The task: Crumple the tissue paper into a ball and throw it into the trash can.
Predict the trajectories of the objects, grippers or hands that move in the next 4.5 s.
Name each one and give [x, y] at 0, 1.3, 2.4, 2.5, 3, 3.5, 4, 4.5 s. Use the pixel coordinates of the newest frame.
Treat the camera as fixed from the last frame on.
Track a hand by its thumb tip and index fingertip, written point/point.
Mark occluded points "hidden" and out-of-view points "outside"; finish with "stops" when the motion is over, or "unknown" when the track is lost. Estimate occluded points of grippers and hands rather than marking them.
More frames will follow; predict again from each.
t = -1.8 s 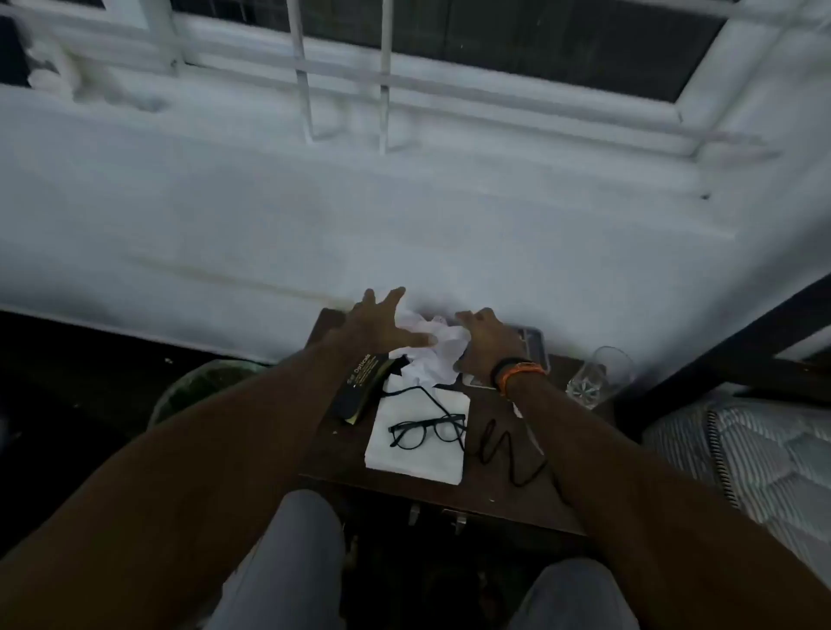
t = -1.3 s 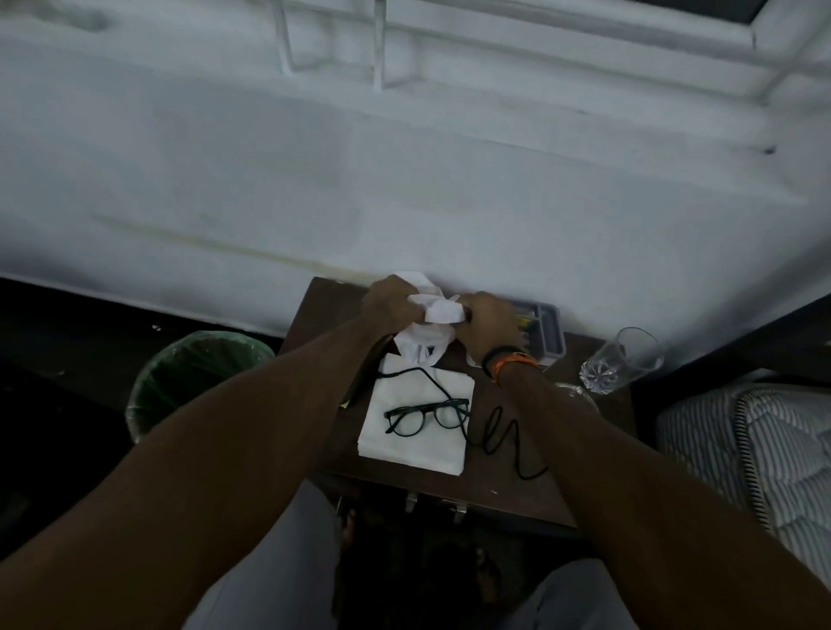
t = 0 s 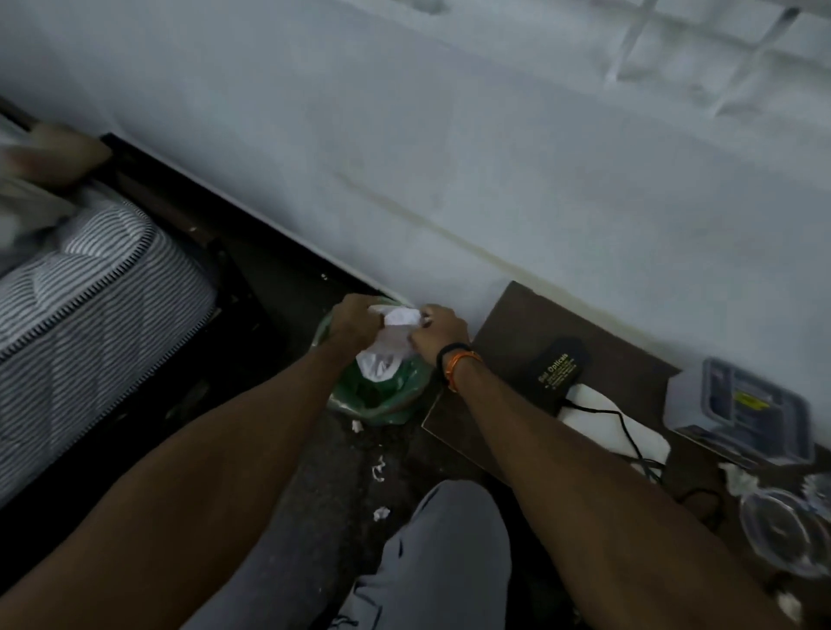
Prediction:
large white tissue paper: [390, 344] [374, 378] stops
crumpled white tissue piece: [739, 479] [739, 479] [739, 479] [733, 480] [721, 466] [709, 452] [591, 361] [432, 334]
left hand: [379, 316]/[378, 309] [517, 391]/[520, 383] [742, 492]/[755, 493] [751, 495]/[771, 488] [743, 503]/[731, 493] [750, 485]/[744, 479] [627, 404]/[623, 399] [438, 356]/[438, 353]
right hand: [416, 338]/[413, 333] [658, 444]/[640, 430] [801, 608]/[797, 610] [786, 601]/[793, 605] [789, 599]/[776, 589] outside [715, 469]/[701, 463] [509, 374]/[504, 373]

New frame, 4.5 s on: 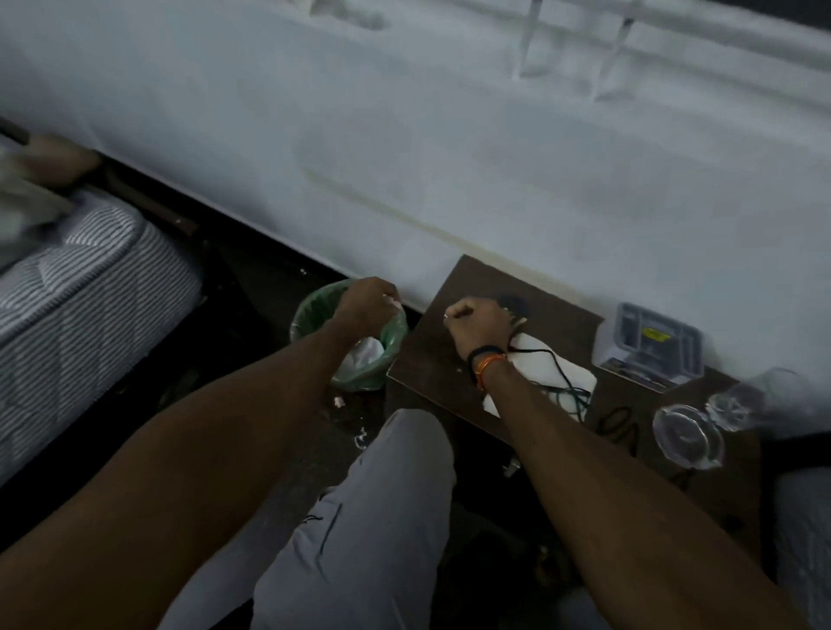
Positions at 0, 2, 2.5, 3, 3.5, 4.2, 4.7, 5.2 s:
crumpled white tissue piece: [393, 301] [355, 352] [355, 352] [355, 352] [355, 352] [355, 352] hidden hidden
small white paper scrap: [339, 401] [339, 401] hidden hidden hidden [292, 440] [285, 335] hidden
twisted white paper scrap: [361, 439] hidden hidden [352, 430] [352, 440] [298, 422] [289, 322] hidden
small white paper scrap: hidden [363, 476] [363, 476] [363, 476] [339, 464] [301, 445] [288, 339] hidden
left hand: [393, 309]/[394, 309] [321, 425]/[324, 421] unknown
right hand: [450, 317]/[446, 317] [329, 409]/[337, 413] unknown

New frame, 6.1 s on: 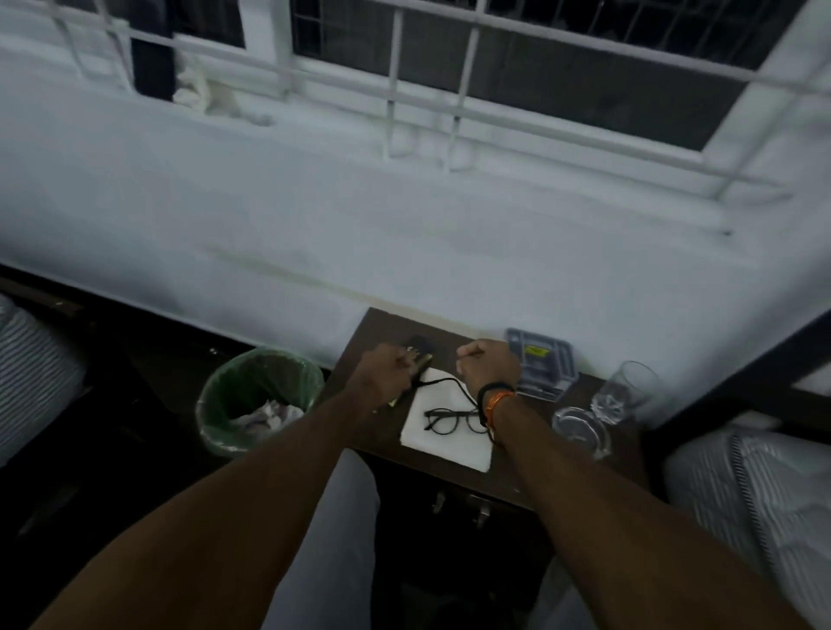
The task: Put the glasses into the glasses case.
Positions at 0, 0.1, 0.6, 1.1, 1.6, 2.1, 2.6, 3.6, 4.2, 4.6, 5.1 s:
black-framed glasses: [458, 421] [458, 421] [454, 419] [450, 422] [449, 386] [441, 355] [429, 351] [448, 347] hidden hidden hidden
black glasses case: [415, 353] [415, 353] [415, 353] [409, 363] [408, 355] [414, 352] [426, 344] [447, 336] [445, 337] [439, 336] [432, 339]
left hand: [405, 372]/[408, 380] [421, 378]/[422, 383] [414, 401]/[391, 377] [405, 398]/[410, 392] [390, 371]/[403, 365] [413, 371]/[413, 338] [421, 375]/[420, 313] [434, 357]/[436, 315] [418, 331]/[415, 324] [417, 334]/[412, 322] [409, 340]/[395, 335]
right hand: [466, 361]/[454, 356] [484, 369]/[473, 364] [479, 418]/[470, 401] [469, 414]/[465, 413] [462, 387]/[458, 382] [457, 351]/[450, 345] [443, 344]/[439, 336] [492, 312]/[485, 313] [463, 333]/[469, 326] [458, 336]/[462, 329] [450, 341]/[456, 343]

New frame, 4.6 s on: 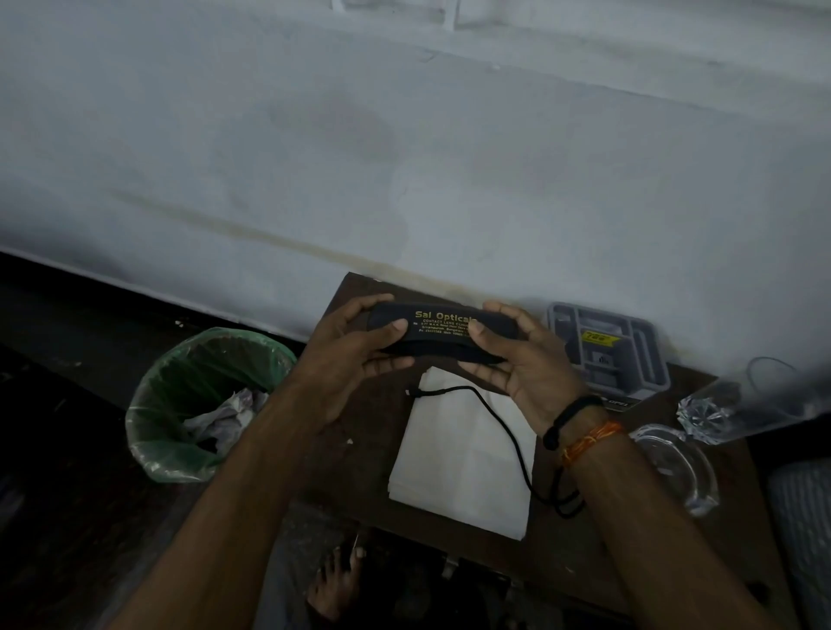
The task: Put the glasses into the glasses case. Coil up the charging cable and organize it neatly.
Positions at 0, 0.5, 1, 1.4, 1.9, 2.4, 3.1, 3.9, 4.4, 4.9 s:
black glasses case: [441, 331] [431, 333] [428, 325] [422, 322] [431, 331] stops
black charging cable: [552, 494] [552, 494] [552, 494] [552, 494] [558, 495] [604, 515] [621, 388] [640, 390] [627, 379] [604, 357]
left hand: [404, 328]/[399, 305] [394, 334]/[375, 323] [384, 335]/[379, 320] [384, 335]/[380, 320] [474, 393]/[462, 376] [528, 363]/[518, 377] [545, 334]/[559, 297] [556, 384]/[584, 376] [570, 351]/[591, 362] [540, 345]/[555, 303]
right hand: [473, 329]/[479, 311] [460, 331]/[470, 331] [459, 333]/[470, 334] [455, 338]/[475, 332] [528, 378]/[508, 369] [528, 403]/[528, 393] [523, 391]/[534, 419] [603, 368]/[593, 376] [607, 356]/[594, 363] [560, 393]/[558, 394]

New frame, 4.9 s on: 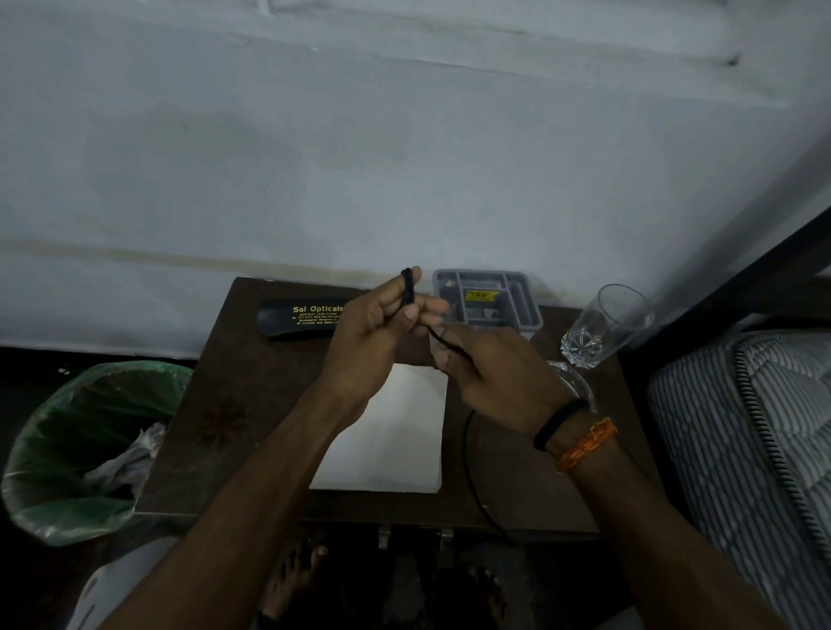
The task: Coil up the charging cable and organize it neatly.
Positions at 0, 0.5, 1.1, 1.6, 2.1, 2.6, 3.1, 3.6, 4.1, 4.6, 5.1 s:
black charging cable: [412, 301] [417, 312] [446, 327] [415, 309] [454, 340] [425, 315] [444, 332] [444, 330] [427, 324] [429, 333] [444, 350]
left hand: [413, 309]/[421, 269] [421, 316]/[436, 282] [442, 319]/[470, 327] [418, 310]/[430, 279] [448, 338]/[477, 348] [429, 314]/[449, 299] [442, 322]/[469, 326] [443, 321]/[471, 327] [427, 318]/[446, 308] [430, 323]/[450, 319] [442, 338]/[450, 359]
right hand: [437, 349]/[439, 351] [424, 357]/[430, 367] [491, 312]/[483, 320] [428, 358]/[428, 368] [491, 301]/[486, 311] [445, 374]/[444, 386] [471, 310]/[470, 330] [478, 335]/[468, 335] [425, 379]/[426, 364] [426, 393]/[426, 388] [451, 382]/[441, 379]

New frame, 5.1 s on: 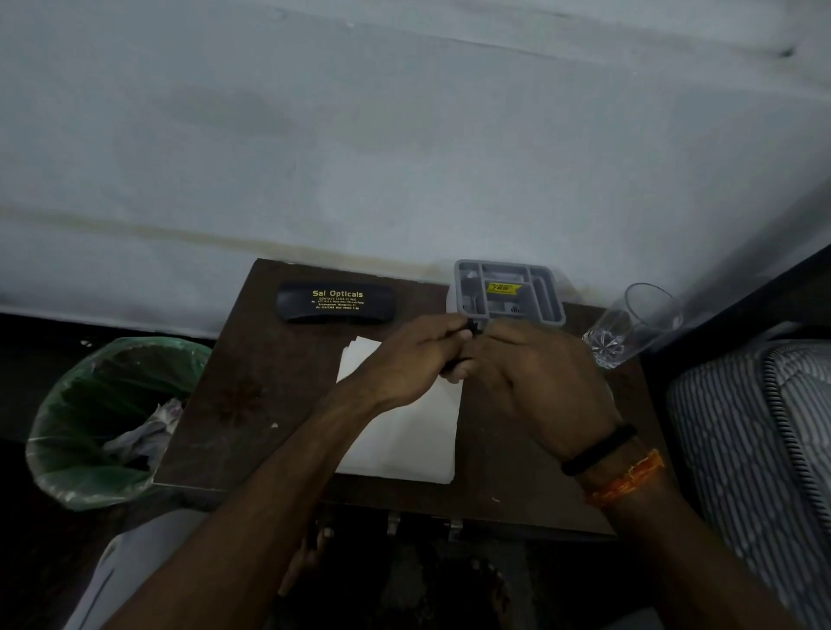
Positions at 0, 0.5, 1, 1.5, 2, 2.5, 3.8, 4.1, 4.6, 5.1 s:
black charging cable: [464, 342] [458, 358] [461, 339] [473, 341] [473, 346] [478, 342] [453, 325] [474, 333] stops
left hand: [464, 329]/[471, 350] [461, 337]/[480, 366] [473, 325]/[473, 322] [459, 325]/[471, 314] [464, 323]/[481, 315] [465, 322]/[487, 305] [446, 303]/[448, 283] [459, 310]/[481, 283] [458, 325]/[476, 300] [458, 318]/[477, 303]
right hand: [473, 373]/[462, 370] [473, 342]/[475, 350] [492, 312]/[490, 321] [509, 305]/[506, 316] [509, 328]/[496, 329] [501, 314]/[498, 312] [461, 325]/[459, 321] [510, 291]/[526, 276] [523, 299]/[514, 294] [497, 326]/[480, 314]

